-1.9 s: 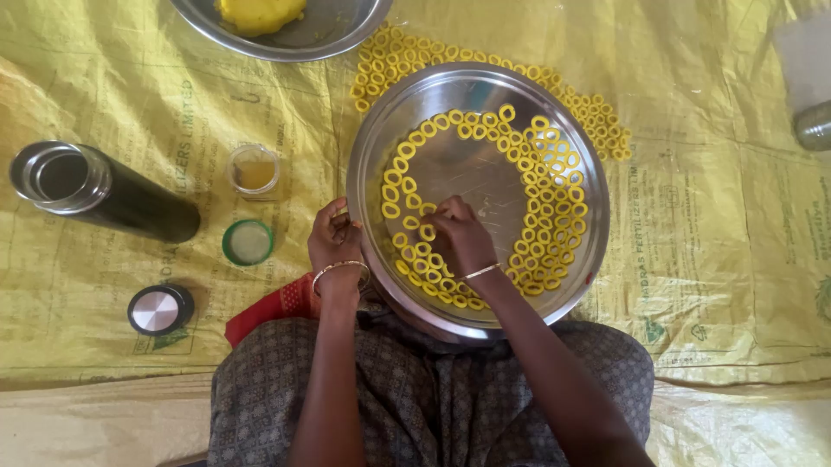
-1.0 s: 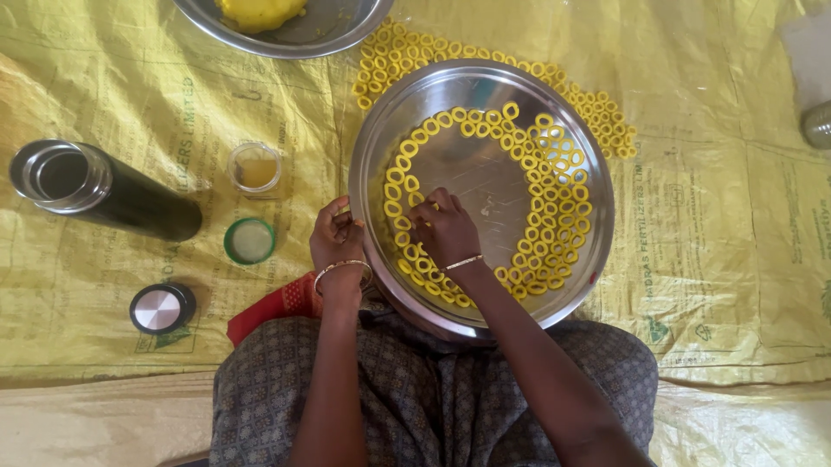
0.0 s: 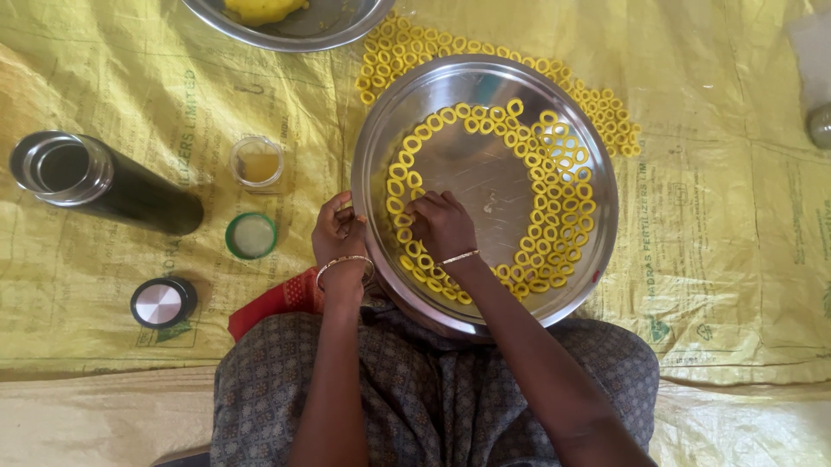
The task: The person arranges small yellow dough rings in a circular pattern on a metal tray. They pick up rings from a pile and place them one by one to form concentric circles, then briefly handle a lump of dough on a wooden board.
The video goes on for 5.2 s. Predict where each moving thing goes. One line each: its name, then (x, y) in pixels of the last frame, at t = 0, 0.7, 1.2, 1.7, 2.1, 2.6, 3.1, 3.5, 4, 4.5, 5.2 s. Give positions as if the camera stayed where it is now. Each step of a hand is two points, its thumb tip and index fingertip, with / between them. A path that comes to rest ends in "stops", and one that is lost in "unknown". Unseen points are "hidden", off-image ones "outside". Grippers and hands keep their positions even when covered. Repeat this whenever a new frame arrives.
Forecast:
right hand: (419, 222)/(412, 212) (411, 221)/(413, 217) (415, 220)/(409, 213) (448, 226)/(440, 217) (435, 228)/(427, 224) (432, 233)/(420, 222) (429, 233)/(418, 224) (433, 220)/(436, 209) (431, 223)/(422, 215) (428, 203)/(423, 192) (422, 196)/(423, 191)

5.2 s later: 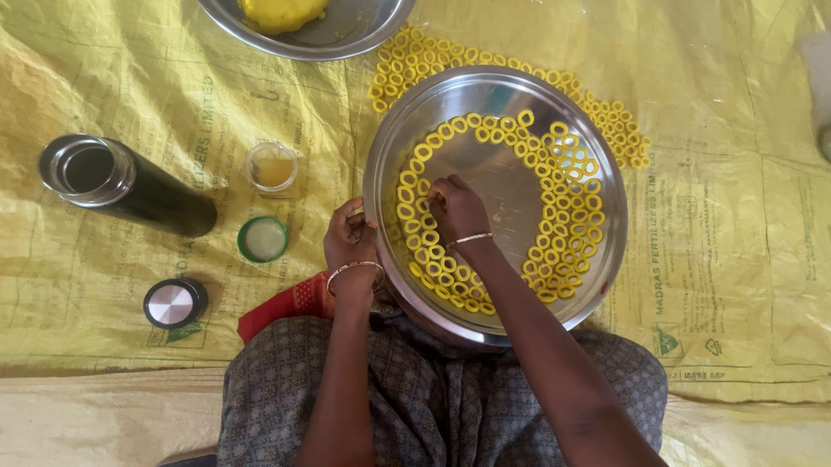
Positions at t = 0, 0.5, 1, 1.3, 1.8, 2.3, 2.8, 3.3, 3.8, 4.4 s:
yellow dough ring: (558, 128) (558, 128) (558, 128) hidden hidden hidden (441, 185) (434, 194) (435, 196) hidden
left hand: (373, 224)/(362, 201) (375, 223)/(363, 200) (374, 222)/(361, 200) (374, 226)/(362, 204) (374, 222)/(364, 221) (377, 227)/(362, 203) (376, 223)/(359, 197) (377, 218)/(358, 199) stops
right hand: (432, 202)/(433, 197) (439, 186)/(437, 175) (439, 186)/(436, 178) (531, 130)/(528, 125) (528, 115)/(526, 101) (525, 112)/(530, 104) (439, 189)/(448, 180) (434, 194)/(431, 187) (433, 195)/(428, 189) (504, 188)/(501, 180)

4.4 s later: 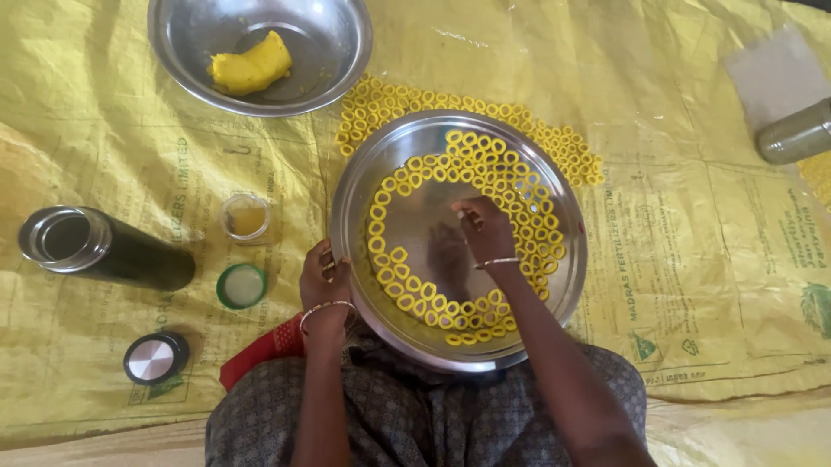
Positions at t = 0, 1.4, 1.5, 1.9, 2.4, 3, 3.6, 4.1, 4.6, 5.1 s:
yellow dough ring: (454, 137) (432, 134) (432, 149) (400, 240) (398, 251) (396, 255) hidden hidden hidden hidden
yellow dough ring: hidden hidden hidden hidden hidden hidden (411, 171) (399, 176) (391, 239) (411, 276)
right hand: (462, 213)/(459, 207) (429, 137)/(437, 136) (423, 142)/(427, 138) (417, 253)/(410, 242) (405, 253)/(399, 242) (406, 251)/(401, 243) (402, 174)/(411, 171) (389, 177)/(396, 178) (391, 246)/(392, 236) (419, 275)/(409, 260)

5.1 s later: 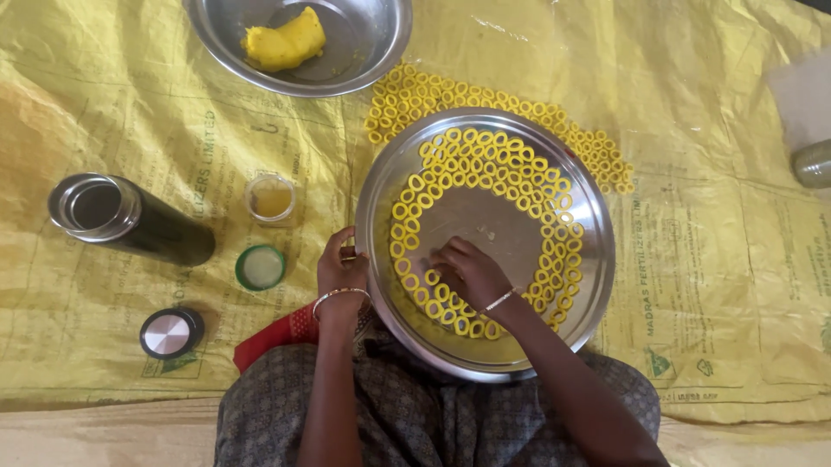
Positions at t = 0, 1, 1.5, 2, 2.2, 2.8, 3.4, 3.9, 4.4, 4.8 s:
yellow dough ring: hidden (426, 165) (416, 221) (433, 273) (430, 276) (427, 277) hidden hidden hidden hidden
yellow dough ring: hidden hidden hidden hidden hidden hidden (426, 169) (426, 238) (426, 263) (426, 262)
right hand: (441, 276)/(432, 260) (419, 169)/(427, 164) (419, 231)/(422, 226) (438, 269)/(438, 262) (432, 272)/(430, 266) (436, 274)/(426, 263) (417, 173)/(425, 172) (433, 253)/(431, 245) (444, 278)/(431, 265) (440, 276)/(428, 261)

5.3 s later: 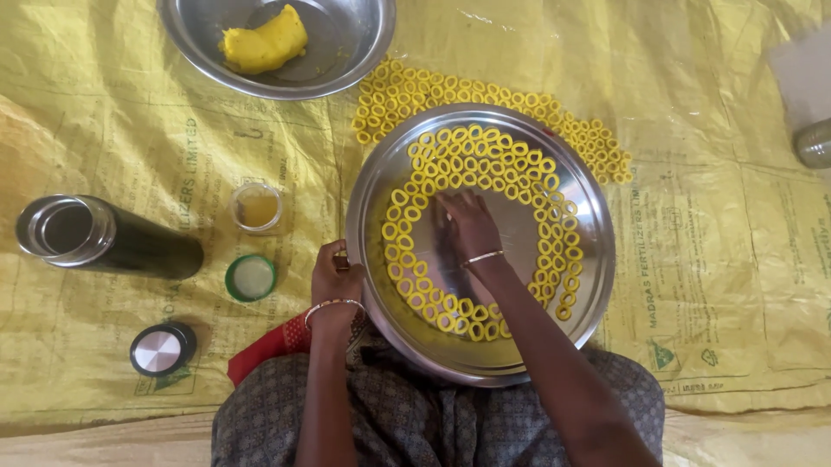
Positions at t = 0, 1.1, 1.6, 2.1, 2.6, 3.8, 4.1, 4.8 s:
right hand: (455, 215)/(440, 194) (435, 200)/(435, 192) (435, 201)/(431, 193) (429, 210)/(426, 200) (416, 217)/(416, 211) (409, 232)/(407, 227) (411, 241)/(409, 236) (409, 252)/(416, 247)

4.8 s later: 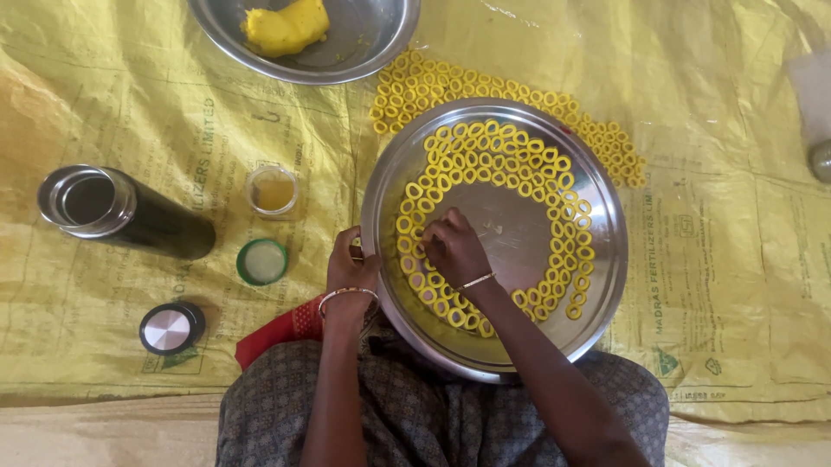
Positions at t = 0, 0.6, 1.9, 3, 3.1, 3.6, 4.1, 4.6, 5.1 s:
yellow dough ring: (573, 311) (573, 311) (573, 311) (573, 311) (573, 311) (573, 311) (595, 292) (593, 275) (461, 257)
left hand: (375, 256)/(361, 230) (376, 258)/(363, 230) (375, 273)/(356, 233) (379, 272)/(360, 238) (379, 272)/(363, 239) (367, 253)/(353, 224) (373, 263)/(346, 238) (368, 258)/(354, 230) (369, 260)/(354, 231)
right hand: (421, 245)/(429, 241) (441, 262)/(440, 250) (452, 254)/(447, 246) (435, 267)/(434, 262) (433, 267)/(435, 262) (482, 268)/(479, 255) (594, 291)/(594, 282) (583, 284)/(594, 277) (455, 250)/(456, 245)

